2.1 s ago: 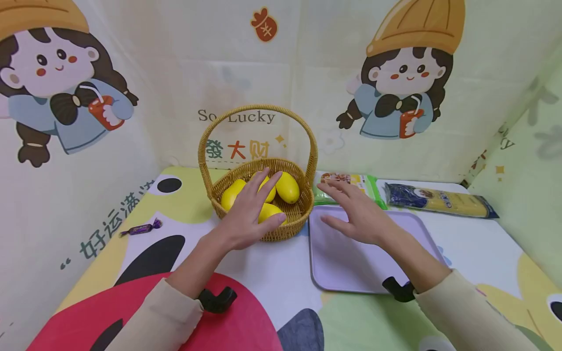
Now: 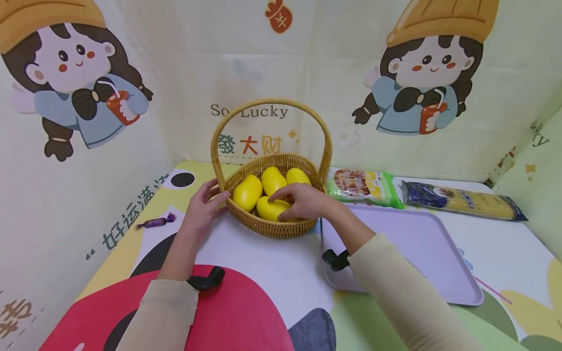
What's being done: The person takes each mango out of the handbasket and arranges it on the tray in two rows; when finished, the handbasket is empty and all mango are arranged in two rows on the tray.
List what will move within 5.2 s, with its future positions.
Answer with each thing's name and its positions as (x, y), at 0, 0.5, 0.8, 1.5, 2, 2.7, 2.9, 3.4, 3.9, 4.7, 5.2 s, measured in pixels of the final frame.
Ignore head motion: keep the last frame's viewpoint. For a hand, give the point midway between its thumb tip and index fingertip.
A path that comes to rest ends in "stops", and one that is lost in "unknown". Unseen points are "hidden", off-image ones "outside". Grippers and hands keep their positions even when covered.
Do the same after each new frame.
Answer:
yellow mango: (275, 210) (274, 210) (275, 209) (283, 200) (313, 190) (346, 196) (353, 198) (349, 218) (345, 225) stops
right hand: (272, 212) (272, 212) (273, 211) (279, 199) (314, 189) (349, 191) (352, 194) (345, 214) (339, 221) (338, 221) (340, 215)

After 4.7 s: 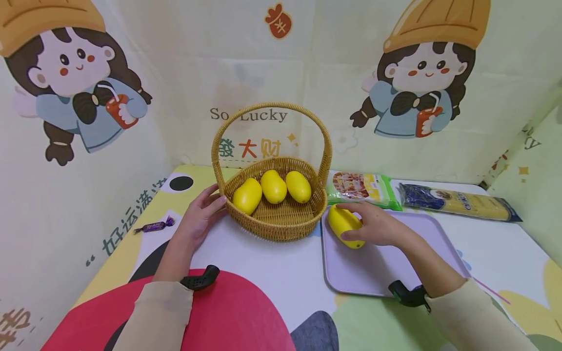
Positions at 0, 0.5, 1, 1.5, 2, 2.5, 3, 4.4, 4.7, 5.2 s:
right hand: (339, 223) (340, 217) (334, 198) (308, 193) (288, 189) (285, 179) (290, 178) stops

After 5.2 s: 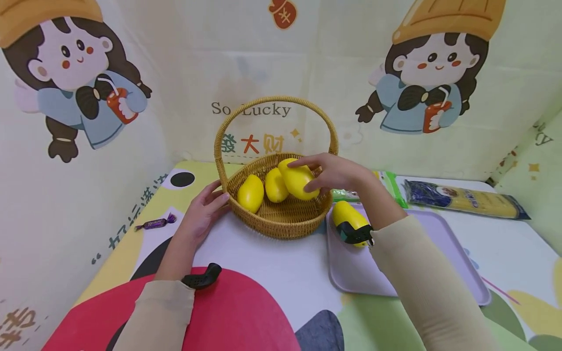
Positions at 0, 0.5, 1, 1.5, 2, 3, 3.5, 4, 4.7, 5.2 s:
yellow mango: (299, 179) (308, 183) (329, 184) (366, 193) (399, 205) (409, 223) stops
right hand: (297, 178) (309, 184) (334, 186) (373, 194) (407, 206) (413, 222) (410, 218) (403, 203) (375, 185) (335, 188)

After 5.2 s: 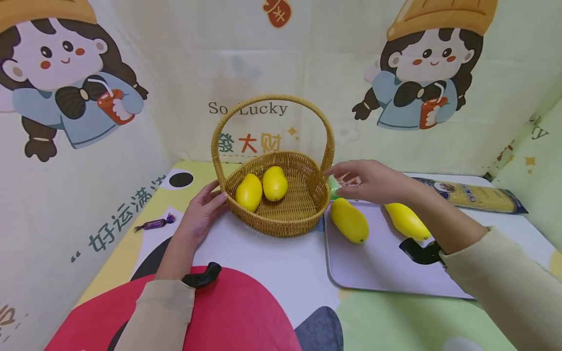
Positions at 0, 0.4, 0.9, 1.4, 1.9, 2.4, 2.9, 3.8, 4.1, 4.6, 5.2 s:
yellow mango: (275, 184) (275, 184) (275, 184) (275, 183) (276, 184) (278, 189) (276, 187) (281, 178) (283, 175) (299, 182) (328, 193)
right hand: (331, 185) (304, 176) (286, 177) (277, 174) (268, 172) (266, 186) (266, 187) (271, 177) (274, 173) (289, 178) (323, 190)

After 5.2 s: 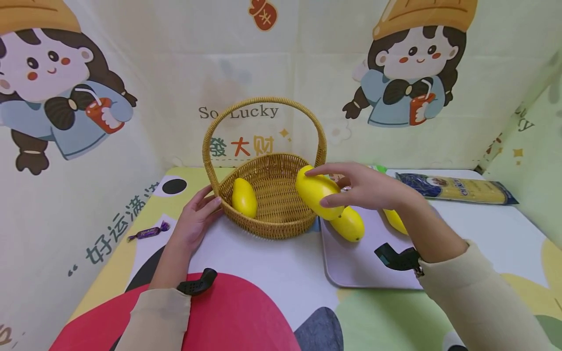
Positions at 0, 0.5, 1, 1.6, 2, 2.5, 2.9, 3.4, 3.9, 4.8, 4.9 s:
yellow mango: (320, 193) (336, 212) (348, 233) (348, 260) (348, 261) (348, 258) (348, 258) (349, 256) (338, 255) stops
right hand: (314, 189) (332, 213) (345, 234) (340, 263) (342, 266) (346, 263) (345, 262) (346, 261) (351, 255) (325, 200) (322, 194)

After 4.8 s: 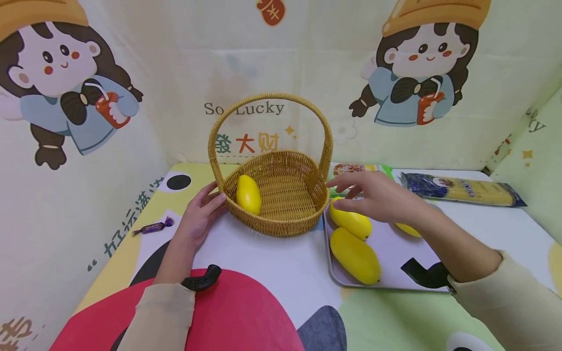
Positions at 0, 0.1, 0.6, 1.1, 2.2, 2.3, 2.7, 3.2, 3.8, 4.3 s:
yellow mango: (249, 195) (249, 195) (249, 195) (249, 195) (248, 195) (249, 195) (252, 203) (256, 205) (261, 197) (262, 191)
right hand: (331, 199) (328, 193) (306, 175) (278, 170) (248, 183) (246, 186) (240, 197) (244, 201) (250, 193) (253, 186)

